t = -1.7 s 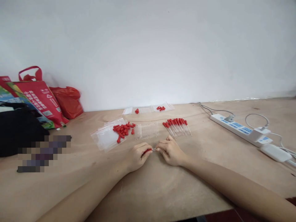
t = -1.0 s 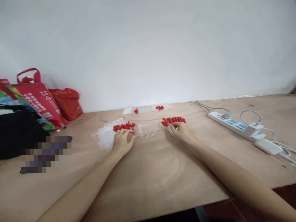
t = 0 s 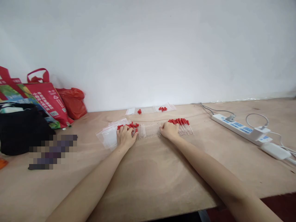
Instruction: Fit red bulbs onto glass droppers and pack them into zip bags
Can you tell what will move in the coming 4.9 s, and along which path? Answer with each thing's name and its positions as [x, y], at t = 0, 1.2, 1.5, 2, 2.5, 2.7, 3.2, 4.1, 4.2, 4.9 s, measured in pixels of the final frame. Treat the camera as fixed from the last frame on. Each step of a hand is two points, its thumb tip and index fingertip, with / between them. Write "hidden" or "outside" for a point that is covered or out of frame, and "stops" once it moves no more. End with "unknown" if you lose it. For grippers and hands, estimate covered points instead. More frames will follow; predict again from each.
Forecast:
red rubber bulb: hidden [150, 143] [150, 142] [150, 146] [152, 150] [152, 150] [156, 135] hidden hidden hidden
glass dropper tube: hidden [161, 140] [160, 142] [159, 144] [160, 148] [160, 149] [164, 137] hidden hidden hidden
left hand: [137, 132]/[134, 132] [152, 143]/[154, 145] [152, 143]/[154, 143] [154, 145]/[155, 147] [156, 149]/[157, 151] [156, 150]/[158, 151] [150, 143]/[151, 135] [138, 137]/[137, 139] [134, 134]/[132, 136] [133, 133]/[132, 134]
right hand: [162, 127]/[164, 130] [168, 142]/[164, 143] [166, 144]/[162, 145] [166, 145]/[161, 147] [166, 147]/[163, 150] [164, 148]/[162, 151] [168, 139]/[167, 140] [164, 126]/[164, 124] [162, 127]/[163, 124] unknown

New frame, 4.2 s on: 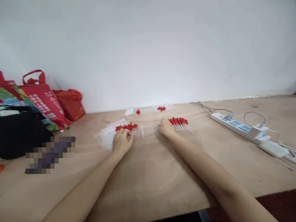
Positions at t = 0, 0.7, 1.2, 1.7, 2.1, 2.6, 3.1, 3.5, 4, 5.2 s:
red rubber bulb: hidden [127, 134] [147, 145] [149, 142] [150, 143] [150, 148] [150, 151] [148, 146] [175, 113] hidden
glass dropper tube: hidden hidden [160, 124] [161, 140] [159, 142] [159, 146] [159, 150] [156, 145] [182, 120] hidden
left hand: [132, 135]/[131, 136] [132, 134]/[130, 135] [149, 149]/[148, 146] [150, 143]/[153, 140] [151, 144]/[154, 144] [153, 148]/[155, 149] [155, 151]/[155, 153] [153, 146]/[154, 148] [147, 146]/[148, 143] [131, 133]/[128, 134]

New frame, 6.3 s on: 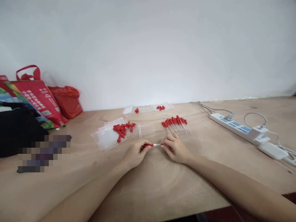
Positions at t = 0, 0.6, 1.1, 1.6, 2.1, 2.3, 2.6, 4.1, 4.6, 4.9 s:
red rubber bulb: [148, 145] [148, 150] [148, 152] [163, 125] hidden hidden hidden hidden hidden hidden
glass dropper tube: [158, 145] [157, 149] [157, 151] [169, 131] hidden hidden hidden hidden hidden hidden
red rubber bulb: hidden hidden hidden hidden hidden hidden hidden [146, 145] [147, 150] [148, 153]
glass dropper tube: hidden hidden hidden hidden hidden hidden hidden [154, 143] [155, 148] [156, 150]
left hand: [150, 146]/[152, 147] [152, 150]/[153, 151] [154, 153]/[154, 154] [148, 146]/[149, 140] [149, 147]/[150, 146] [142, 139]/[141, 140] [129, 131]/[128, 130] [146, 146]/[148, 146] [149, 150]/[151, 152] [150, 152]/[152, 154]
right hand: [163, 147]/[160, 147] [161, 150]/[159, 151] [159, 151]/[158, 154] [172, 133]/[169, 133] [180, 123]/[182, 124] [175, 125]/[176, 126] [159, 128]/[159, 127] [158, 146]/[156, 147] [159, 149]/[156, 150] [160, 149]/[159, 151]

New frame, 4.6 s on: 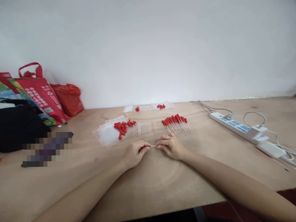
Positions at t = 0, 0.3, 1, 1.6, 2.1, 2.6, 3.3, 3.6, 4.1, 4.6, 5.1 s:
red rubber bulb: [147, 147] [148, 150] [148, 149] [149, 148] [148, 147] [167, 116] hidden hidden hidden hidden hidden
glass dropper tube: [154, 146] [156, 148] [154, 148] [156, 146] [155, 145] [172, 121] hidden hidden hidden hidden hidden
glass dropper tube: hidden hidden hidden hidden hidden hidden hidden hidden [157, 126] [156, 140] [153, 141]
left hand: [149, 147]/[151, 149] [150, 149]/[152, 151] [151, 149]/[153, 151] [149, 148]/[151, 150] [149, 146]/[148, 152] [147, 150]/[149, 143] [142, 142]/[141, 144] [132, 126]/[133, 125] [134, 120]/[136, 121] [147, 145]/[142, 145] [147, 144]/[149, 142]
right hand: [158, 146]/[155, 147] [159, 147]/[158, 149] [155, 148]/[156, 152] [160, 147]/[159, 149] [162, 145]/[156, 148] [172, 124]/[170, 126] [154, 125]/[157, 124] [153, 128]/[154, 126] [161, 133]/[159, 129] [161, 142]/[155, 140] [158, 143]/[152, 141]

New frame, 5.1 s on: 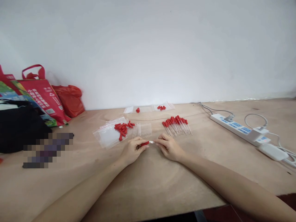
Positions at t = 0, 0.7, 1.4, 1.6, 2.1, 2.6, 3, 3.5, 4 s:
red rubber bulb: [145, 144] [147, 149] [149, 142] [173, 115] hidden hidden hidden hidden hidden
glass dropper tube: [154, 142] [154, 147] [157, 141] [178, 121] hidden hidden hidden hidden hidden
red rubber bulb: hidden hidden hidden hidden hidden [124, 134] [121, 134] [138, 138] [143, 144]
glass dropper tube: hidden hidden hidden hidden hidden hidden hidden [167, 130] [161, 138]
left hand: [148, 145]/[150, 144] [150, 149]/[150, 152] [147, 146]/[147, 140] [144, 146]/[145, 142] [144, 145]/[145, 145] [126, 135]/[126, 132] [123, 134]/[124, 131] [133, 140]/[140, 135] [145, 144]/[141, 144]
right hand: [158, 145]/[152, 142] [159, 147]/[154, 150] [164, 140]/[159, 139] [178, 125]/[175, 123] [173, 125]/[174, 125] [151, 128]/[153, 128] [151, 129]/[151, 129] [168, 134]/[166, 132] [163, 140]/[162, 142]

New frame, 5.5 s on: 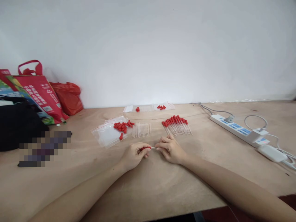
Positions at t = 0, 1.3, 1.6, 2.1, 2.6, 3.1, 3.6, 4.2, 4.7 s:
red rubber bulb: [146, 149] [168, 118] hidden hidden hidden hidden hidden hidden hidden
glass dropper tube: [154, 147] [173, 123] hidden hidden hidden hidden hidden hidden hidden
red rubber bulb: [121, 137] [121, 137] [121, 137] [121, 136] [126, 135] [144, 147] [146, 150] [144, 153] [148, 141]
glass dropper tube: hidden hidden hidden hidden hidden [154, 145] [153, 149] [152, 152] [157, 142]
left hand: [150, 149]/[152, 150] [145, 146]/[147, 141] [145, 146]/[148, 144] [127, 134]/[124, 134] [128, 135]/[127, 133] [146, 148]/[148, 148] [148, 150]/[150, 153] [149, 153]/[149, 156] [145, 145]/[147, 142]
right hand: [158, 149]/[154, 149] [174, 127]/[172, 126] [173, 126]/[175, 124] [152, 127]/[154, 124] [153, 127]/[153, 127] [160, 147]/[156, 146] [157, 150]/[154, 151] [155, 151]/[154, 154] [162, 143]/[158, 143]

